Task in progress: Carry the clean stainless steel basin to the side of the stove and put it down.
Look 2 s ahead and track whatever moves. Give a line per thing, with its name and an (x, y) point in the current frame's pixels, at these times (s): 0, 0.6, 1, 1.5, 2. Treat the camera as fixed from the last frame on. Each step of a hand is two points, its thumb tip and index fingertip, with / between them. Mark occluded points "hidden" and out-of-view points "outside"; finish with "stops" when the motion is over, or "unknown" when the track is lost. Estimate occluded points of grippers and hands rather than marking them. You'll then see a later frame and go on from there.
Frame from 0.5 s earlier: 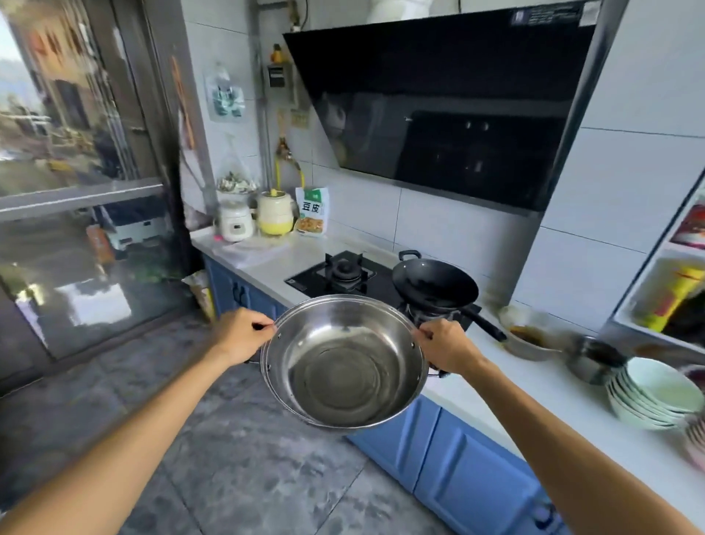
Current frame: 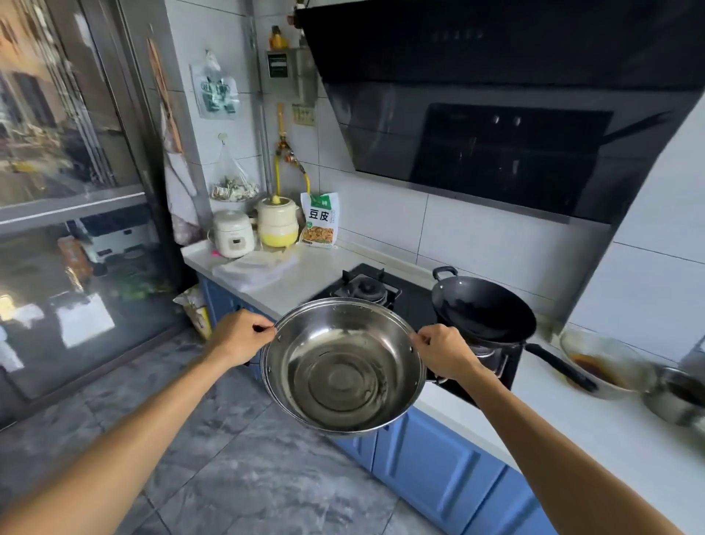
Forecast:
stainless steel basin: (344, 365) (303, 273) (294, 259) (293, 277) (294, 283)
left hand: (277, 328)/(277, 331) (259, 253)/(261, 255) (262, 241)/(263, 244) (268, 260)/(269, 262) (269, 267)/(269, 269)
right hand: (415, 333)/(428, 356) (350, 254)/(355, 266) (333, 249)/(335, 259) (329, 269)/(330, 276) (329, 276)/(331, 281)

